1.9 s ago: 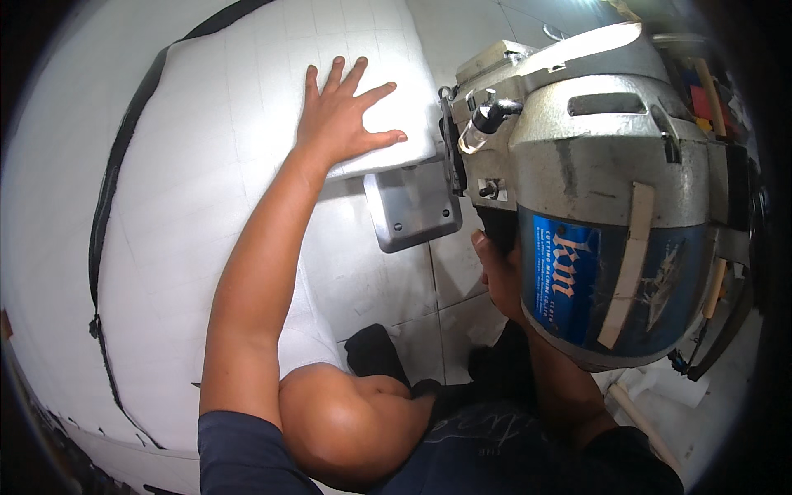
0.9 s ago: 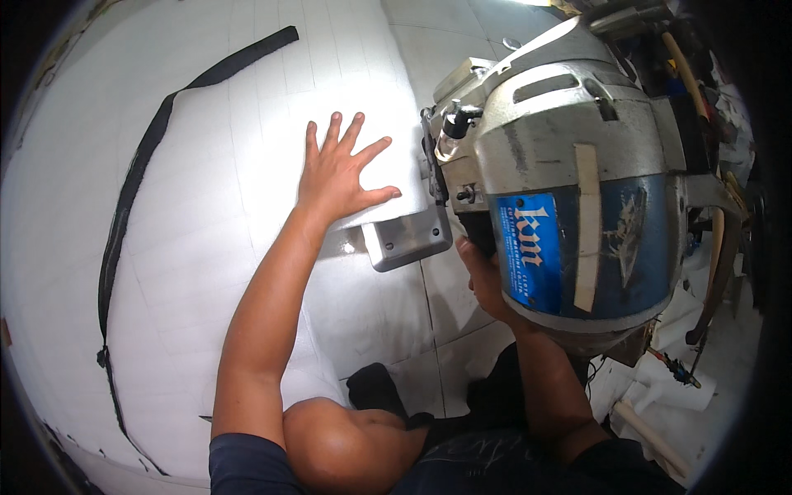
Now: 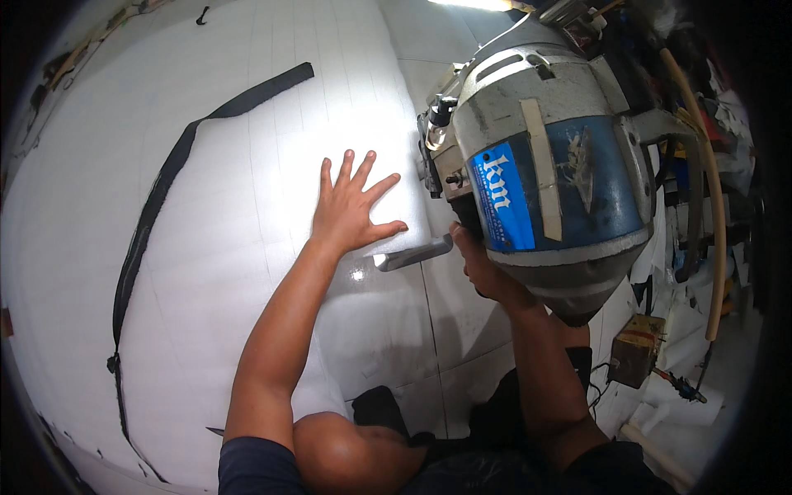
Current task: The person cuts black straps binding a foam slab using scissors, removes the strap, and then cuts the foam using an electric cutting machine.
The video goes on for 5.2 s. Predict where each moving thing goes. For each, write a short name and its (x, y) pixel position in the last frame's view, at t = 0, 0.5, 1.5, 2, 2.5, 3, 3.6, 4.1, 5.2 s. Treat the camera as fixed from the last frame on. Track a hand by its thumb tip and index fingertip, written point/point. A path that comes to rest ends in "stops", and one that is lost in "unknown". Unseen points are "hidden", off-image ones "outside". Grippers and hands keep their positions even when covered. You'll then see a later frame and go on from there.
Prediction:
silver and blue electric cutting machine: (526, 155) (523, 137) (504, 116) (499, 109) (514, 180) (538, 279) (539, 305) (549, 292) (544, 282)
left hand: (404, 228)/(395, 177) (409, 242)/(402, 194) unknown
right hand: (456, 236)/(470, 243) (449, 218)/(465, 232) (447, 197)/(459, 205) (444, 192)/(452, 194) (450, 260)/(455, 263) (473, 334)/(478, 328) (476, 363)/(485, 345) (479, 340)/(491, 323) (463, 330)/(473, 343)

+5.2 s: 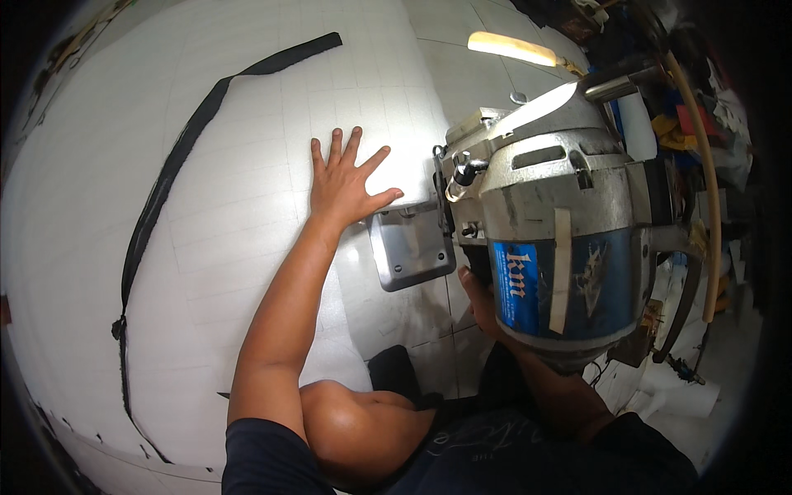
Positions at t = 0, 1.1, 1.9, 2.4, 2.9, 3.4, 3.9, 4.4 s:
silver and blue electric cutting machine: (544, 220) (542, 219) (535, 190) (527, 147) (518, 116) (520, 100) (530, 183) (553, 305)
right hand: (464, 272)/(475, 287) (462, 264)/(470, 282) (464, 246)/(470, 258) (460, 199)/(467, 224) (454, 170)/(462, 187) (455, 163)/(459, 189) (453, 253)/(463, 250) (472, 340)/(477, 353)

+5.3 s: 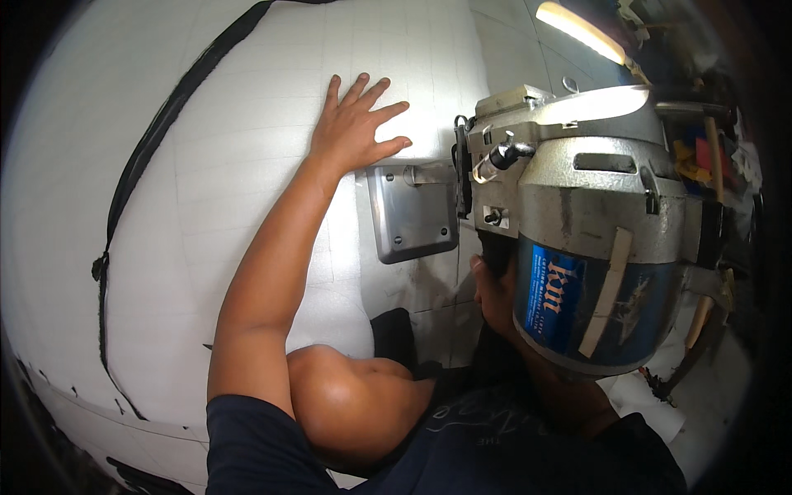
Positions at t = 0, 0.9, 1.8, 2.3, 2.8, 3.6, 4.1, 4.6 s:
silver and blue electric cutting machine: (575, 217) (583, 193) (567, 88) (575, 56) (572, 23) (565, 27) (578, 242) (575, 249)
right hand: (482, 261)/(487, 267) (475, 251)/(485, 237) (467, 136)/(475, 157) (466, 95)/(473, 132) (467, 75)/(474, 100) (467, 97)/(477, 111) (472, 272)/(478, 282) (469, 291)/(484, 284)

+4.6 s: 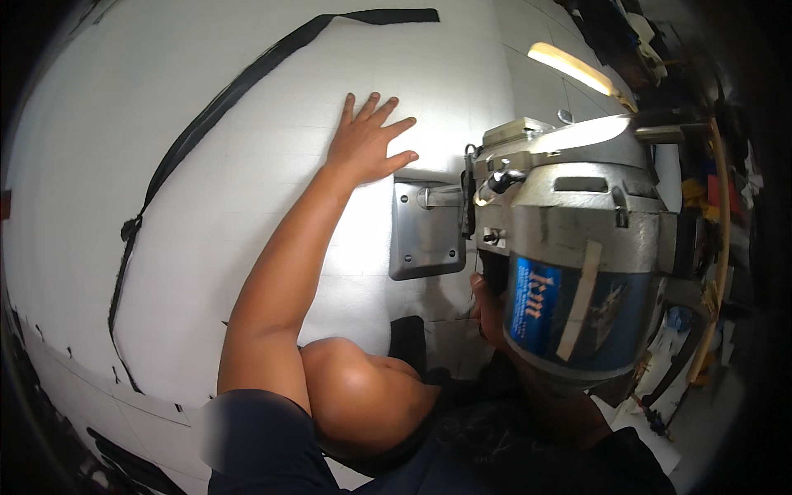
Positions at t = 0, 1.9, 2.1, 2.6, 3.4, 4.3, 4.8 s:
silver and blue electric cutting machine: (567, 247) (565, 168) (563, 147) (564, 111) (556, 58) (542, 35) (522, 36)
left hand: (412, 152)/(409, 120) (413, 161)/(408, 124) (412, 158)/(407, 122) (414, 159)/(409, 122) (414, 164)/(410, 127) (401, 146)/(398, 112) (185, 269)/(150, 253)
right hand: (475, 287)/(488, 283) (470, 218)/(475, 227) (469, 195)/(475, 216) (467, 166)/(471, 183) (465, 106)/(474, 128) (460, 93)/(465, 108) (462, 80)/(472, 96)

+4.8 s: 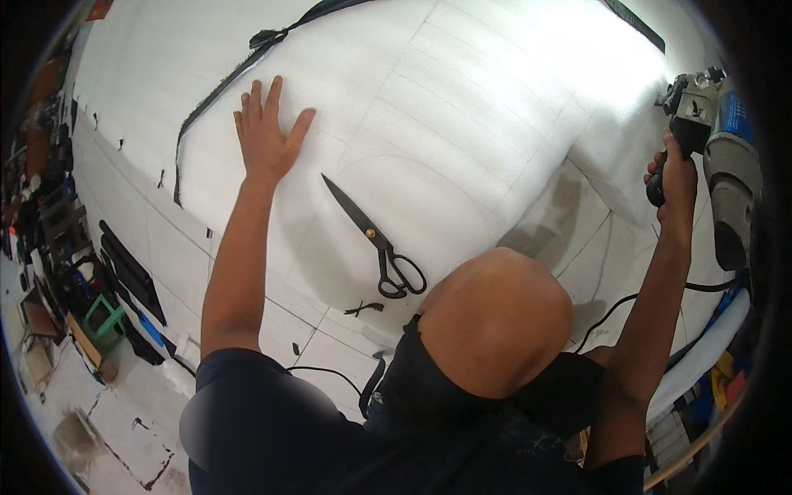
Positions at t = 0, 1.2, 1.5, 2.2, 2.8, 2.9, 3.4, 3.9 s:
silver and blue electric cutting machine: (724, 142) (730, 164) (735, 149) (719, 182) (630, 265) (636, 265) (656, 297) (662, 290)
left hand: (309, 112)/(277, 79) (311, 121)/(283, 86) (316, 113)/(286, 81) (322, 110)/(288, 77) (481, 68)/(471, 31) (549, 95)/(550, 58) (574, 130)/(577, 96) (576, 136)/(579, 100)
right hand: (663, 129)/(660, 146) (647, 144)/(644, 159) (650, 140)/(649, 153) (634, 179)/(632, 191) (558, 262)/(542, 269) (557, 263)/(543, 273) (566, 255)/(552, 277) (559, 255)/(554, 265)

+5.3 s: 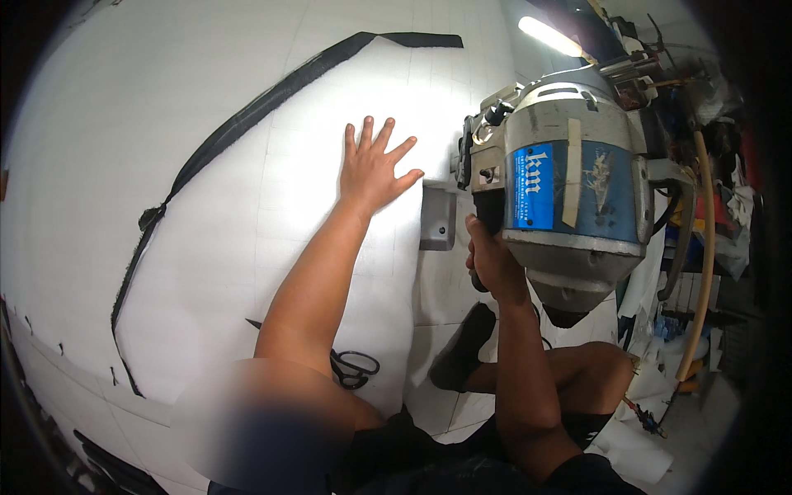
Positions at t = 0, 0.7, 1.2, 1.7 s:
silver and blue electric cutting machine: (559, 177) (571, 138) (565, 100) (563, 66)
right hand: (469, 216)/(473, 238) (477, 181)/(476, 200) (477, 151)/(484, 164) (479, 119)/(483, 130)

